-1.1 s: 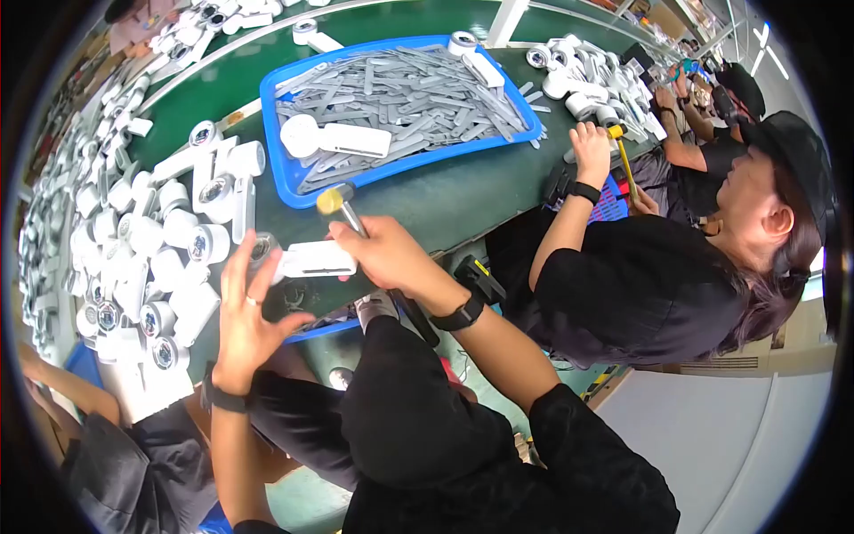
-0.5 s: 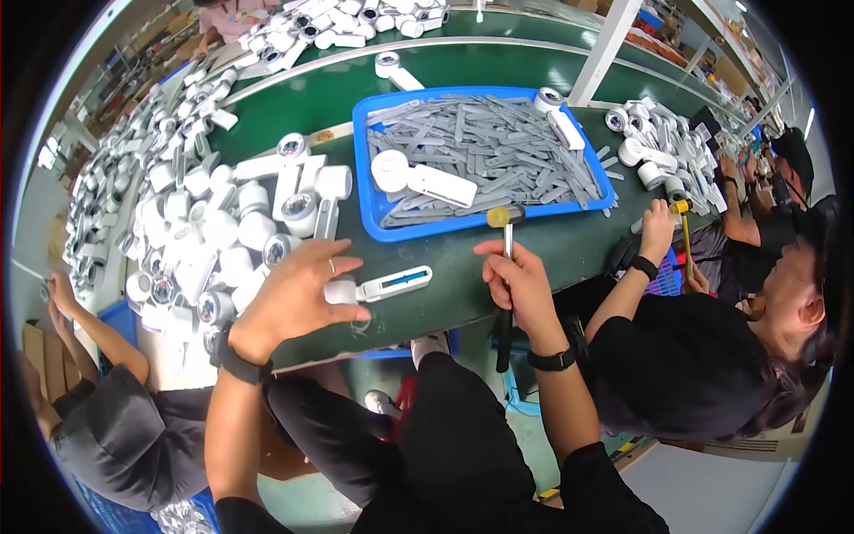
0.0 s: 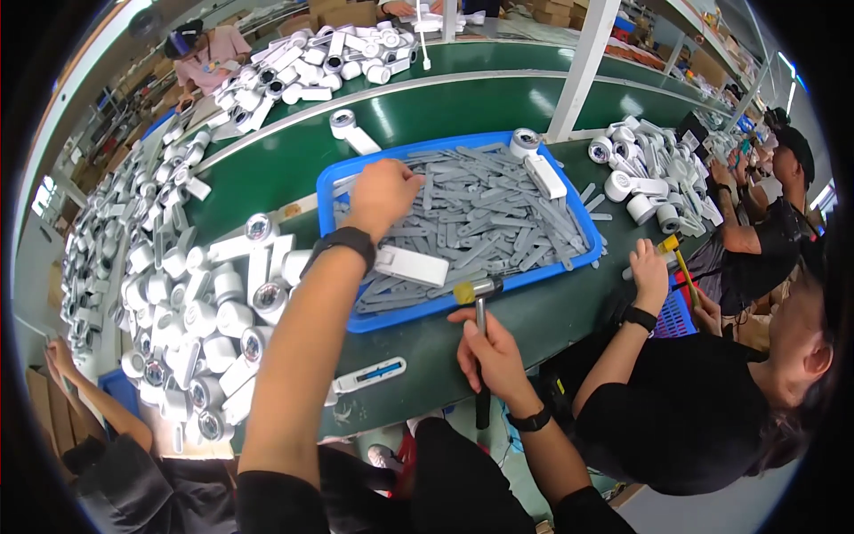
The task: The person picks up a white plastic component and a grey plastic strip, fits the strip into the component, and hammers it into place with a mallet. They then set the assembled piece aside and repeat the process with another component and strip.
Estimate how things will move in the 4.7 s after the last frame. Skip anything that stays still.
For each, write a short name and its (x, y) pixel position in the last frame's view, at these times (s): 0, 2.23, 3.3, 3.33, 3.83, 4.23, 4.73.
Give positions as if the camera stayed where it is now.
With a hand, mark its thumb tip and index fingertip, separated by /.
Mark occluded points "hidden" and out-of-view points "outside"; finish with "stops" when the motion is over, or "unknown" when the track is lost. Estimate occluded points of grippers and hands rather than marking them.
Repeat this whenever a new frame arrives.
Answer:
yellow-faced mallet: (480, 327) (470, 345) (411, 339) (411, 340) (419, 345) (420, 351) (416, 351)
white handheld fan body: (351, 382) (351, 382) (366, 370) stops
grey plastic strip: hidden (399, 342) (369, 371) stops
grey plastic strip: hidden (351, 364) (338, 397) (341, 397) (340, 407) (339, 405) (332, 403)
left hand: (422, 180)/(409, 181) (378, 345)/(383, 354) (351, 391)/(344, 368) (351, 391)/(344, 369) (350, 390)/(343, 371) (346, 389)/(341, 370) (349, 390)/(348, 371)
right hand: (469, 324)/(452, 317) (444, 350)/(429, 333) (397, 362)/(391, 357) (397, 363)/(391, 357) (394, 360)/(394, 363) stops

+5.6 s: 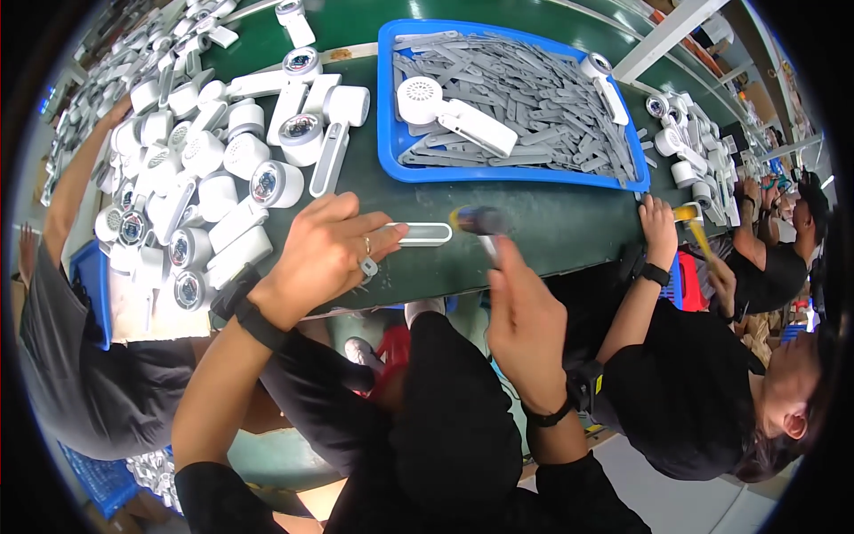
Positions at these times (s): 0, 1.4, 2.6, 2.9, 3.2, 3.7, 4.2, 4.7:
yellow-faced mallet: (491, 251) (454, 243) (366, 236) (342, 257) (345, 257) (481, 213) (468, 224) (480, 229)
white handheld fan body: (403, 235) (330, 242) (312, 253) (307, 263) (315, 256) (325, 241) (137, 99) (91, 129)
grey plastic strip: (422, 234) (323, 255) (321, 257) (314, 268) (313, 270) (318, 255) (125, 118) hidden
grey plastic strip: (367, 266) (308, 321) (301, 321) (304, 314) (306, 310) (298, 294) hidden hidden
left hand: (386, 247)/(398, 232) (329, 294)/(308, 256) (310, 294)/(304, 266) (315, 292)/(301, 264) (313, 289)/(296, 267) (311, 285)/(294, 263) (123, 139)/(113, 155) (107, 141)/(103, 145)
right hand: (492, 276)/(497, 237) (464, 265)/(456, 235) (398, 261)/(389, 235) (374, 271)/(358, 245) (372, 276)/(359, 249) (485, 225)/(461, 218) (480, 234)/(459, 229) (488, 239)/(468, 235)

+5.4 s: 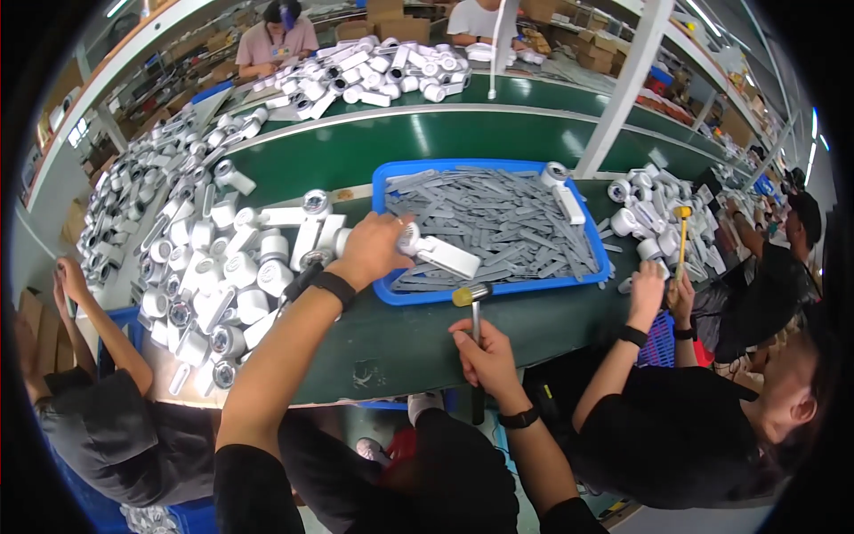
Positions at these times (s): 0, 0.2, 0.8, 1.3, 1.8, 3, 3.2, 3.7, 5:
yellow-faced mallet: (476, 327) (476, 331) (488, 323) (473, 332) (467, 316) (465, 326) (460, 330) (463, 332) (484, 348)
white handheld fan body: (431, 251) (434, 248) (386, 338) (387, 342) (383, 342) (400, 346) (399, 347) (396, 346) (409, 338)
grey plastic strip: hidden hidden hidden (342, 355) (419, 315) (416, 340) (414, 343) (413, 348) (423, 338)
left hand: (406, 261)/(407, 218) (410, 256)/(404, 220) (370, 333)/(347, 321) (303, 295)/(375, 278) (379, 353)/(358, 307) (393, 352)/(387, 333) (390, 352)/(386, 333) (389, 357)/(388, 334) (404, 347)/(413, 334)
right hand: (459, 335)/(453, 331) (459, 337)/(453, 334) (469, 328)/(462, 325) (449, 336)/(425, 333) (442, 323)/(435, 313) (442, 334)/(439, 335) (440, 332)/(431, 339) (438, 338)/(426, 344) (479, 369)/(477, 334)

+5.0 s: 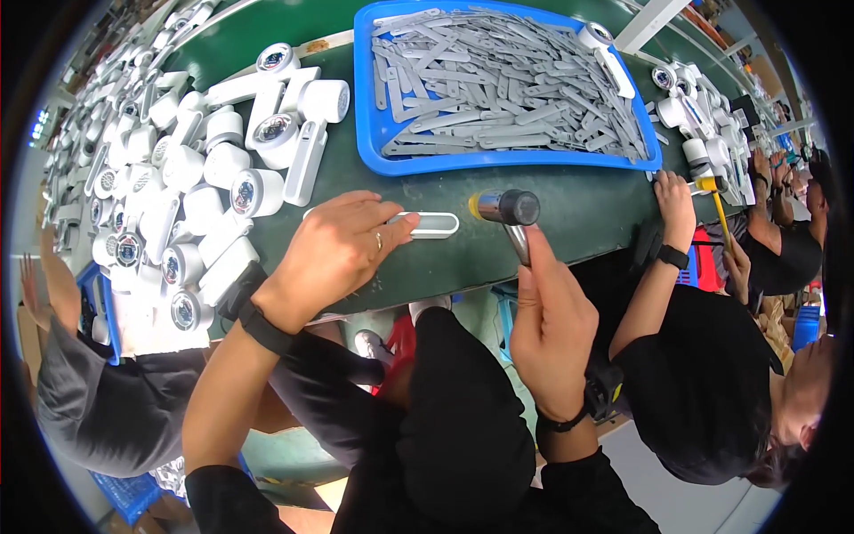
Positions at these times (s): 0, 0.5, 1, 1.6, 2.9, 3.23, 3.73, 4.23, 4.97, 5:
yellow-faced mallet: (519, 242) (476, 234) (471, 246) (484, 237) (381, 230) (382, 229) (379, 223) (356, 254) (378, 234) (398, 221)
white handheld fan body: (407, 226) (407, 224) (390, 232) (366, 242) (362, 227) (362, 226) (366, 221) (365, 232) (378, 221) (379, 218)
grey plastic strip: (427, 223) (426, 221) (408, 245) (345, 286) (330, 250) stops
left hand: (401, 238)/(413, 219) (400, 237)/(410, 218) (375, 246)/(392, 223) (328, 280)/(351, 260) (320, 283)/(313, 260) (319, 282)/(314, 259) (325, 284)/(315, 257) (346, 268)/(327, 249) stops
right hand: (510, 271)/(510, 222) (498, 272)/(495, 228) (485, 271)/(483, 226) (492, 261)/(488, 219) (422, 258)/(402, 225) (417, 256)/(395, 223) (407, 255)/(378, 215) (384, 277)/(357, 245) (388, 271)/(365, 234) (402, 259)/(386, 223)

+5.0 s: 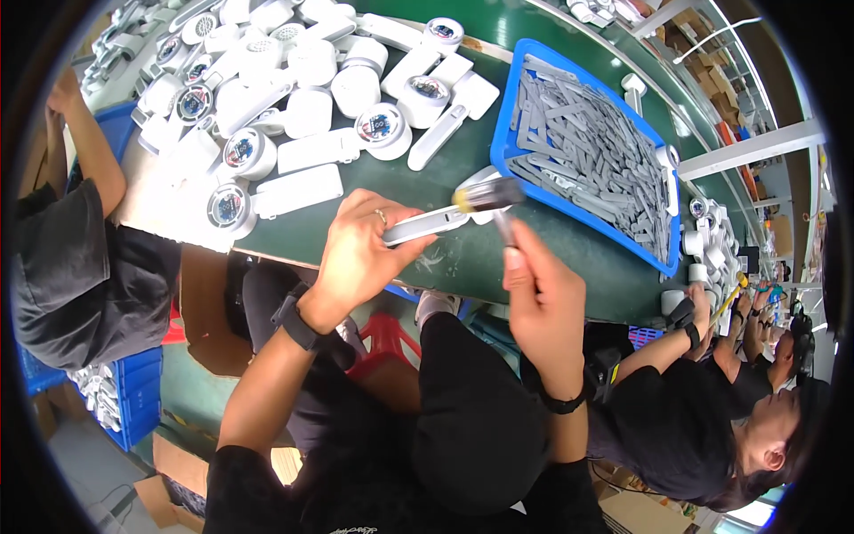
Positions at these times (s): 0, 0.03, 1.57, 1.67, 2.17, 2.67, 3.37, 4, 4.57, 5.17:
yellow-faced mallet: (504, 227) (522, 225) (596, 256) (587, 248) (574, 258) (571, 261) (572, 256) (574, 267) (575, 260) (629, 226)
white handheld fan body: (451, 216) (452, 214) outside stops
bunch of grey plastic strips: hidden hidden hidden hidden hidden (543, 114) (564, 90) (541, 52) (537, 67) (558, 197)
left hand: (427, 238)/(422, 216) (427, 238)/(421, 215) (477, 160)/(475, 150) (510, 144)/(516, 134) (524, 87)/(528, 83) (543, 117)/(538, 113) (554, 105)/(543, 104) (535, 59)/(531, 54) (533, 71)/(531, 64) (549, 163)/(585, 158)
right hand: (494, 261)/(495, 222) (509, 257)/(510, 222) (571, 245)/(557, 234) (572, 239)/(555, 234) (559, 246)/(544, 244) (556, 248)/(541, 245) (559, 245)/(545, 242) (559, 252)/(545, 248) (559, 249)/(545, 244) (619, 202)/(599, 193)

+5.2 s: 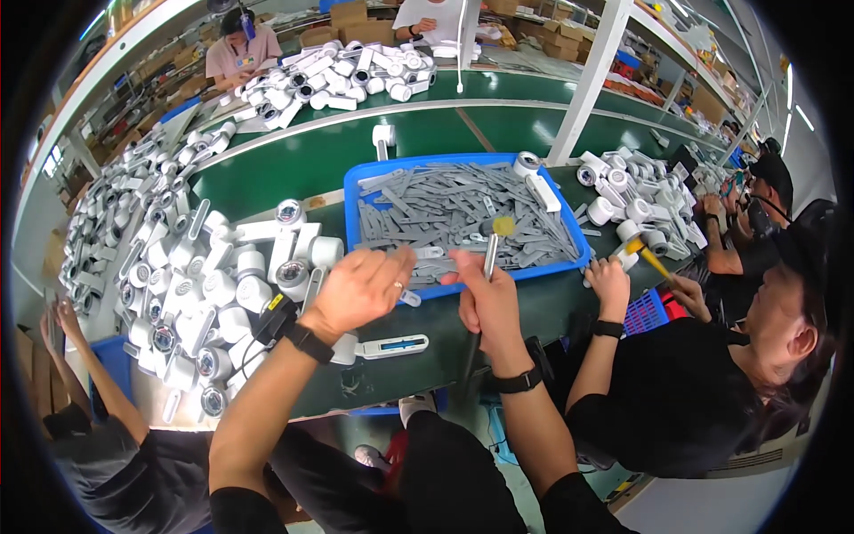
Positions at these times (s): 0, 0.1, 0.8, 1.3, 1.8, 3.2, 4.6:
yellow-faced mallet: (488, 270) (482, 270) (462, 306) (443, 326) (434, 323) (447, 340) (460, 315)
white handheld fan body: (372, 348) (372, 348) (372, 348) (366, 354) (375, 350) (389, 344) (360, 343)
grey plastic strip: (422, 256) (425, 269) (404, 325) (388, 346) (394, 345) (405, 341) (379, 336)
bunch of grey plastic strips: (407, 296) (403, 305) (278, 336) (350, 362) (360, 373) (373, 370) (341, 350)
left hand: (388, 276)/(406, 255) (383, 286)/(402, 264) (288, 309)/(302, 320) (350, 352)/(359, 331) (369, 361)/(376, 340) (377, 355)/(391, 342) (356, 351)/(349, 332)
right hand: (461, 261)/(449, 263) (451, 266)/(443, 267) (428, 317)/(428, 318) (414, 338)/(411, 333) (415, 343)/(415, 336) (463, 358)/(456, 326) (460, 334)/(457, 306)

